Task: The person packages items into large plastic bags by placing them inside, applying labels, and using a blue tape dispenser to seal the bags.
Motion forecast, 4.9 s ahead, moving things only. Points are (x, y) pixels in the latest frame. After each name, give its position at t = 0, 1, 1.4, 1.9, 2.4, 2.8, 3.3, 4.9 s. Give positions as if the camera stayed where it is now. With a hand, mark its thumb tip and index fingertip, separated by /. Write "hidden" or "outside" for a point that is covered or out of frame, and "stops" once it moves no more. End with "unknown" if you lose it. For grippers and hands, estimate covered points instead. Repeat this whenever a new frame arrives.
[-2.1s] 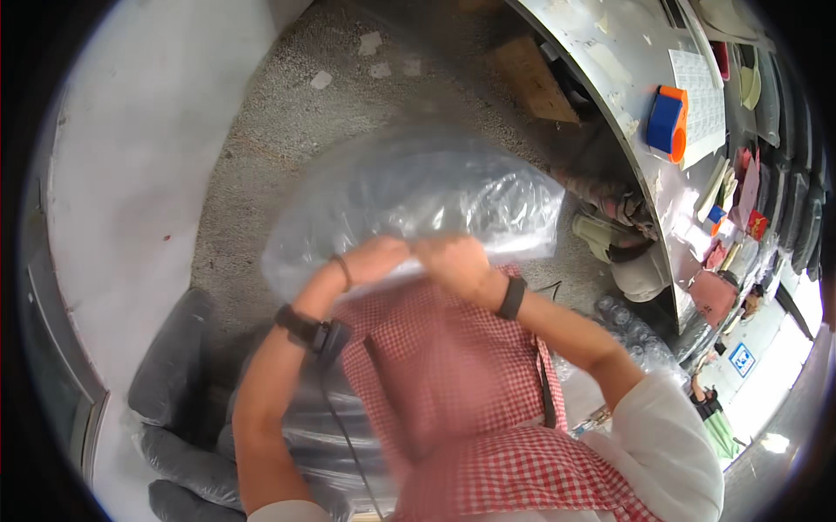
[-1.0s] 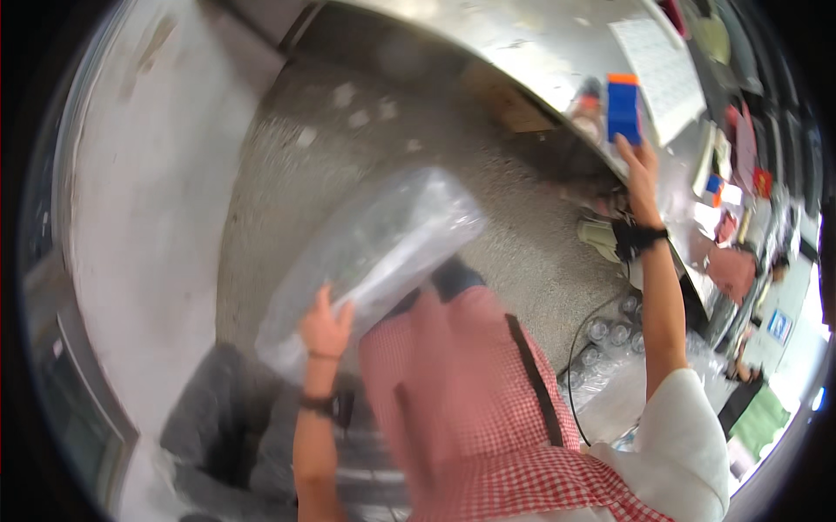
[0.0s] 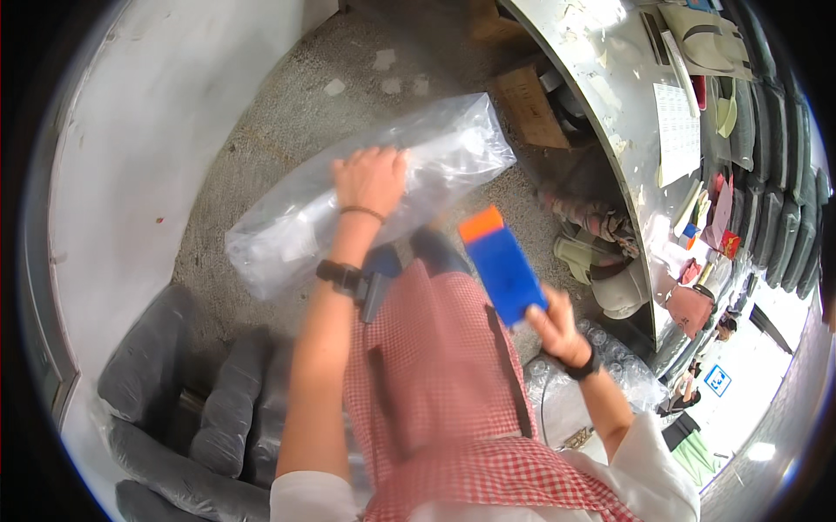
folded clear plastic package of dark items: (370, 193) (352, 241) (347, 224) (336, 215) (365, 216) (372, 225) (337, 172) (384, 170)
blue and orange tape dispenser: (502, 266) (346, 220) (391, 265) (431, 332) (399, 304) (266, 239) (367, 355) (634, 102)
left hand: (401, 158)/(387, 166) (358, 263)/(348, 266) (345, 251)/(336, 261) (319, 220)/(309, 231) (330, 255)/(317, 249) (319, 302)/(304, 295) (248, 213)/(235, 223) (261, 260)/(259, 258)
right hand: (525, 308)/(512, 290) (345, 208)/(350, 217) (418, 294)/(406, 279) (445, 378)/(445, 358) (406, 312)/(412, 302) (243, 260)/(264, 255) (371, 403)/(366, 359) (519, 149)/(510, 141)

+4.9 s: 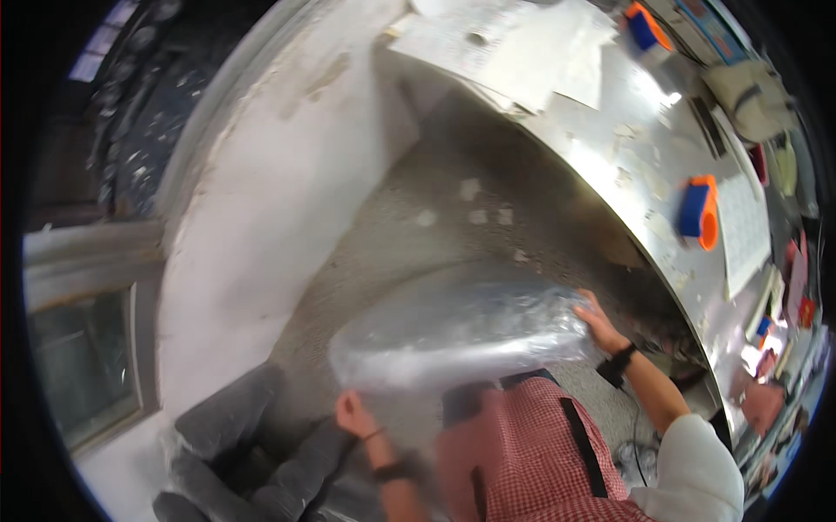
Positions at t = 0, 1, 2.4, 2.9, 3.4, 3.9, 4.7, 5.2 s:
large clear plastic bag of dark items: hidden hidden (593, 497) (593, 497) (593, 497) (598, 492) outside (643, 517)
large clear plastic bag of dark items: hidden hidden (684, 475) (684, 475) (684, 475) (700, 472) (693, 486) (675, 495)

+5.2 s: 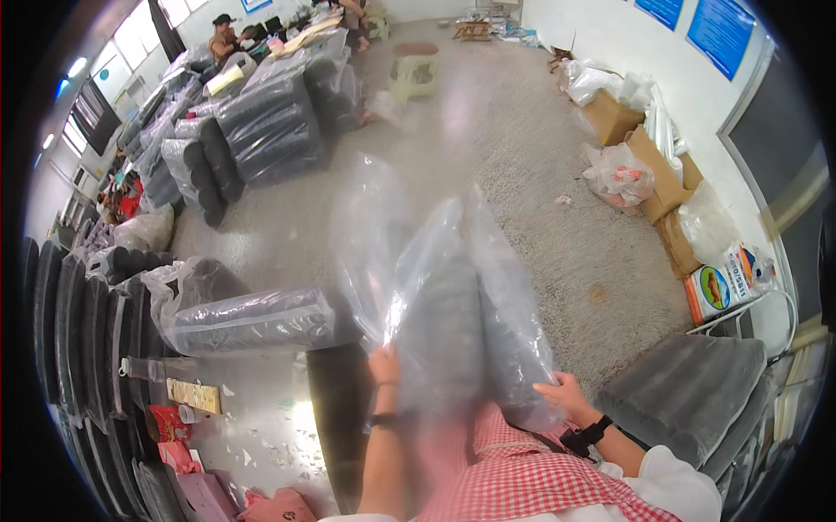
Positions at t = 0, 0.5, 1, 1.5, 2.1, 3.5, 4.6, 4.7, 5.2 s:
large clear plastic bag of dark items: (512, 320) (573, 341) (583, 402) outside outside outside outside stops
large clear plastic bag of dark items: (438, 320) (504, 394) (542, 506) outside outside outside stops
large clear plastic bag of dark items: (370, 241) (439, 374) outside outside hidden hidden hidden hidden hidden
left hand: (389, 341)/(385, 355) (491, 466)/(494, 466) outside outside unknown
right hand: (541, 380)/(544, 387) (618, 421)/(623, 417) (619, 467)/(622, 464) outside unknown

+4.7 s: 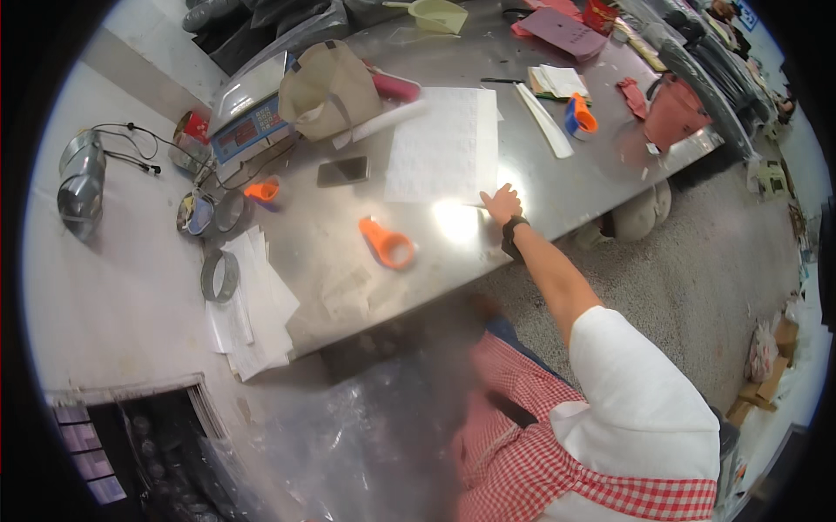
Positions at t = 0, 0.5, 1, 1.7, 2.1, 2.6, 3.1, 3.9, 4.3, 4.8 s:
white sheet of printed labels: (443, 145) (476, 102) (475, 301) outside outside outside outside outside outside outside
small white label: hidden hidden hidden hidden hidden hidden hidden outside outside (383, 518)
left hand: (317, 521)/outside (390, 330)/(385, 324) (346, 356)/(321, 339) outside outside outside outside outside outside outside
right hand: (478, 201)/(500, 193) (511, 115)/(501, 102) (572, 199)/(553, 210) outside outside outside outside outside/(360, 519) (402, 488)/(396, 494) outside

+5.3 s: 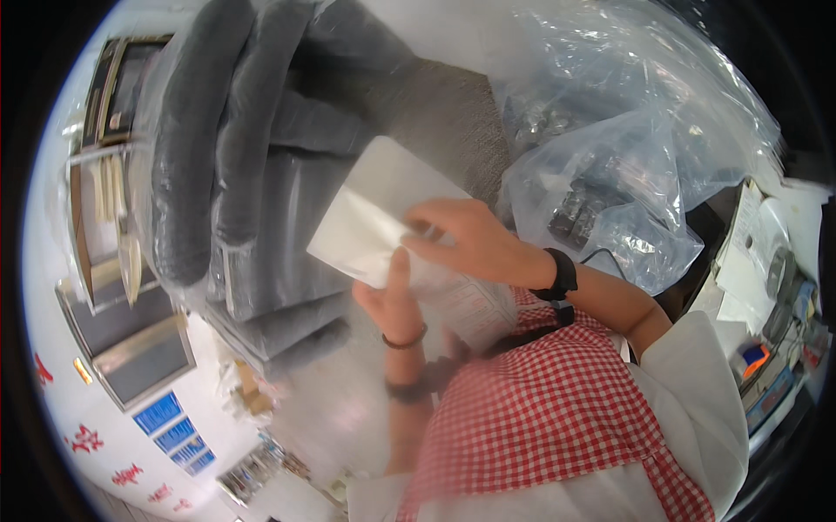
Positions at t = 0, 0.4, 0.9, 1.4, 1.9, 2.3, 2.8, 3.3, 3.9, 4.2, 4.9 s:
white sheet of printed labels: (405, 241) (396, 148) (409, 113) (361, 144) (356, 169) (368, 153) (360, 149) (345, 144) (381, 166) (367, 151) (342, 141)
small white label: hidden (420, 112) (481, 90) (549, 62) (557, 152) (583, 90) (563, 112) stops
left hand: (397, 252)/(385, 234) (388, 145)/(384, 135) (339, 133)/(338, 126) (303, 148)/(307, 139) (297, 165)/(300, 158) (307, 155)/(312, 150) (313, 152)/(329, 138) (296, 185)/(311, 160) (343, 191)/(340, 176) (347, 207)/(333, 185) (339, 228)/(320, 203)
right hand: (414, 246)/(407, 223) (434, 113)/(439, 111) (499, 82)/(490, 80) (542, 51)/(545, 50) (548, 135)/(548, 139) (584, 91)/(584, 88) (569, 117)/(565, 105) (382, 162)/(366, 127) (407, 206)/(392, 182) (367, 195)/(354, 174) (360, 228)/(345, 203)

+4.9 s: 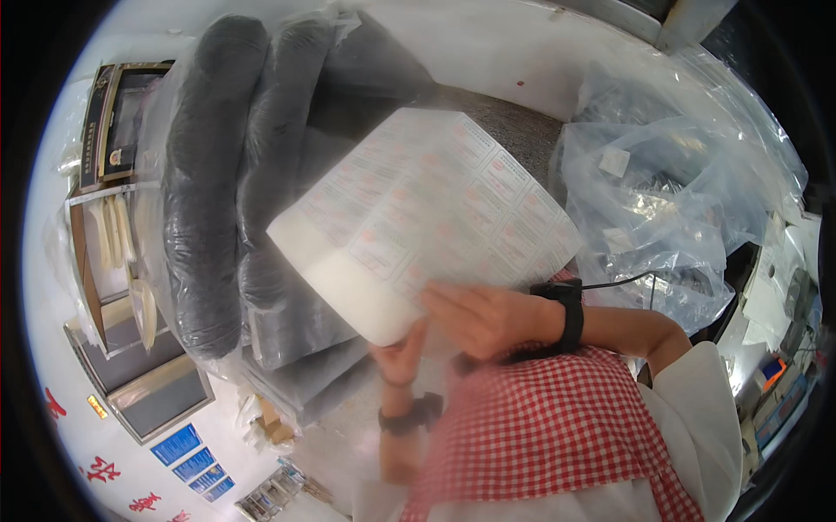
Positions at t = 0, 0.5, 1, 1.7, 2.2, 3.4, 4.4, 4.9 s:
white sheet of printed labels: (421, 224) (423, 267) (431, 273) (462, 229) (485, 221) (505, 217) (509, 214) (629, 155)
small white label: hidden hidden hidden (687, 111) (639, 189) (728, 185) (763, 221) (792, 259)
left hand: (420, 322)/(396, 295) (426, 307)/(417, 291) (429, 295)/(420, 276) (392, 242)/(388, 225) (418, 225)/(428, 216) (445, 215)/(443, 198) (453, 221)/(444, 196) (526, 250)/(556, 242)
right hand: (458, 335)/(441, 309) (458, 312)/(445, 298) (450, 267)/(447, 257) (707, 102)/(705, 101) (657, 168)/(644, 161) (724, 188)/(741, 187) (684, 156)/(706, 152) (710, 245)/(770, 206)

